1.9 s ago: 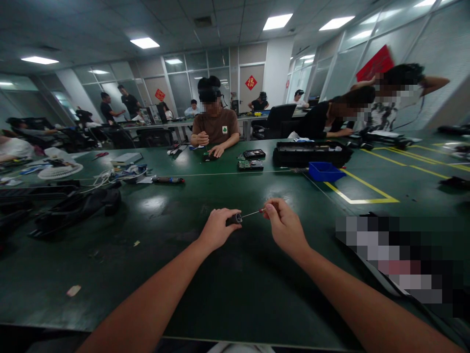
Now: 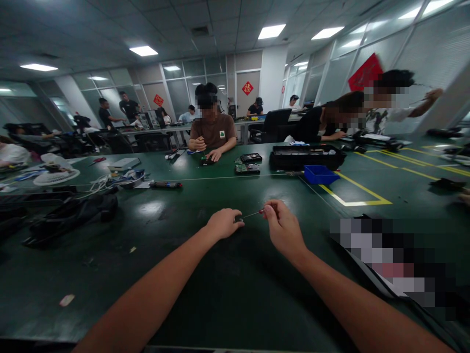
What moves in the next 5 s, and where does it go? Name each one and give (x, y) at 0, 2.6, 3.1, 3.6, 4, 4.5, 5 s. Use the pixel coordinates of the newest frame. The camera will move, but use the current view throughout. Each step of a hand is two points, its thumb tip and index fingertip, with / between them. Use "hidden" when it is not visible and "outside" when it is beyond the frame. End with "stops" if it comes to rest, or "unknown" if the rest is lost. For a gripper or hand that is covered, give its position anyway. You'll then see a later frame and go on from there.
small red-handled screwdriver: (258, 213) (256, 216) (255, 216) (254, 217) (252, 215) (252, 224) (252, 215)
black cylindrical part with metal rim: (235, 220) hidden hidden hidden (181, 206) (229, 222) (230, 222)
right hand: (267, 206)/(263, 208) (261, 209)/(257, 212) (260, 209)/(257, 212) (259, 209)/(256, 213) (256, 213)/(254, 211) (252, 215)/(253, 221) (258, 213)/(256, 210)

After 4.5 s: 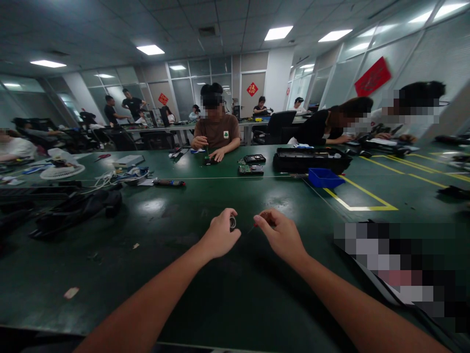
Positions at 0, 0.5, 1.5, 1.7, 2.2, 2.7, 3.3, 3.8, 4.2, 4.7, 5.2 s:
right hand: (256, 216)/(257, 222) (263, 214)/(260, 211) (261, 216)/(258, 215) (255, 228)/(254, 227) (252, 234)/(251, 232) (260, 215)/(257, 221) (262, 214)/(256, 214) (268, 206)/(264, 214) (267, 206)/(263, 210) (260, 215)/(256, 216) (263, 213)/(260, 214)

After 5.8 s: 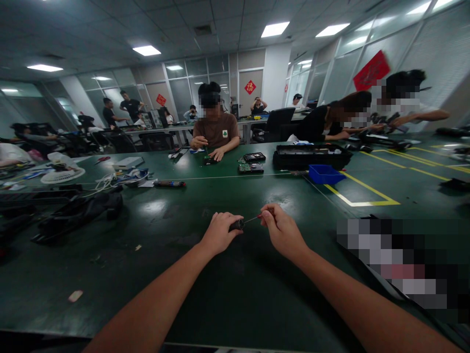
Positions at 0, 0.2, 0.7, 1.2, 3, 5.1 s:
small red-handled screwdriver: (258, 217) (259, 218) (266, 208) (268, 206) (265, 209) (263, 210)
black cylindrical part with metal rim: (237, 225) (237, 225) (228, 211) hidden hidden hidden
small metal ring: (241, 224) (247, 231) (247, 231) (260, 230) hidden hidden
left hand: (241, 231)/(244, 218) (240, 230)/(243, 218) (237, 214)/(235, 209) (260, 234)/(263, 228) unknown
right hand: (264, 211)/(261, 213) (264, 212)/(261, 214) (274, 205)/(270, 205) (277, 204)/(273, 203) (274, 205)/(270, 205) (271, 206)/(267, 206)

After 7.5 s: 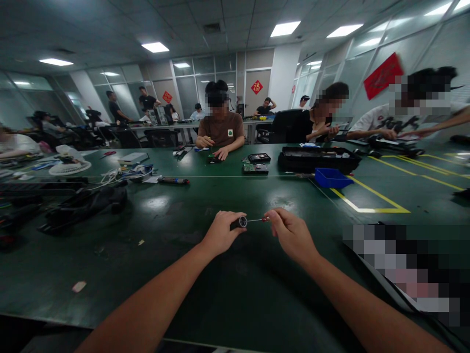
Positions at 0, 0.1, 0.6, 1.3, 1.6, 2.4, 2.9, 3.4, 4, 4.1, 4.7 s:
small red-handled screwdriver: (263, 219) (264, 219) (264, 215) (264, 215) (263, 218) (268, 214) (265, 216) (265, 217) (270, 211) (274, 210) (284, 199)
black cylindrical part with metal rim: (239, 223) (240, 223) (239, 221) (240, 221) (240, 224) (239, 221) (240, 222) (240, 222) (238, 221) (238, 221) (279, 242)
small metal ring: (243, 222) (243, 222) (243, 220) (243, 221) (244, 223) (243, 220) (244, 222) (244, 222) (262, 231) (266, 232) (287, 243)
left hand: (245, 229)/(247, 216) (245, 229)/(247, 216) (245, 227)/(247, 214) (244, 228)/(248, 215) (244, 230)/(247, 216) (243, 227)/(247, 213) (245, 229)/(248, 216) (245, 230)/(248, 216) (243, 228)/(244, 221) (243, 228)/(244, 219) (288, 249)/(284, 242)
right hand: (270, 213)/(264, 218) (270, 213)/(264, 214) (273, 207)/(269, 209) (273, 207)/(269, 210) (267, 211)/(267, 216) (277, 204)/(274, 209) (270, 207)/(269, 214) (271, 209)/(268, 210) (281, 203)/(277, 207) (285, 201)/(281, 205) (297, 198)/(292, 197)

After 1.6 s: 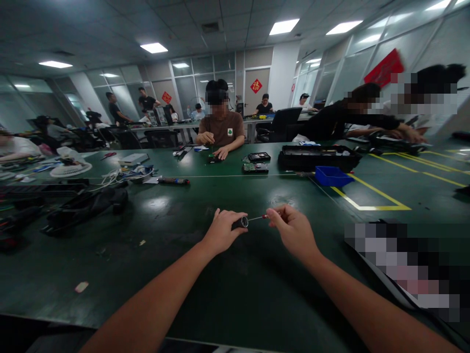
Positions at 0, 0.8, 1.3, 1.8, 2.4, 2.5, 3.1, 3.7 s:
small red-handled screwdriver: (263, 217) (269, 213) (265, 215) (265, 216) (270, 210) (274, 209) (284, 197) (282, 199)
black cylindrical part with metal rim: (240, 224) (240, 220) (241, 221) (240, 222) (239, 220) (239, 221) (280, 241) (239, 220)
small metal ring: (245, 223) (243, 219) (244, 221) (244, 221) (263, 230) (266, 231) (287, 242) hidden
left hand: (245, 229)/(247, 216) (244, 226)/(248, 213) (246, 228)/(248, 215) (246, 229)/(248, 216) (243, 228)/(244, 220) (244, 227)/(245, 218) (289, 248)/(285, 241) (247, 220)/(246, 225)
right hand: (268, 210)/(267, 215) (277, 203)/(274, 208) (270, 206)/(269, 213) (271, 209)/(268, 209) (281, 202)/(277, 206) (285, 200)/(281, 204) (297, 197)/(292, 196) (295, 196)/(291, 197)

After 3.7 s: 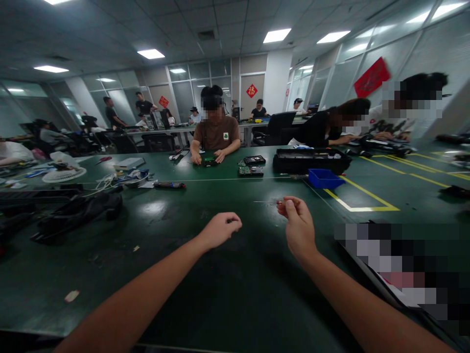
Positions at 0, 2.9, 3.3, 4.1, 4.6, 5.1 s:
small red-handled screwdriver: (275, 202) (269, 206) (269, 207) (268, 207) (266, 211) (265, 221)
black cylindrical part with metal rim: (234, 224) hidden hidden hidden (90, 219) (212, 216)
right hand: (288, 199)/(284, 200) (279, 202)/(276, 203) (279, 202)/(277, 203) (278, 202)/(276, 203) (273, 203)/(271, 205) (267, 207)/(267, 216)

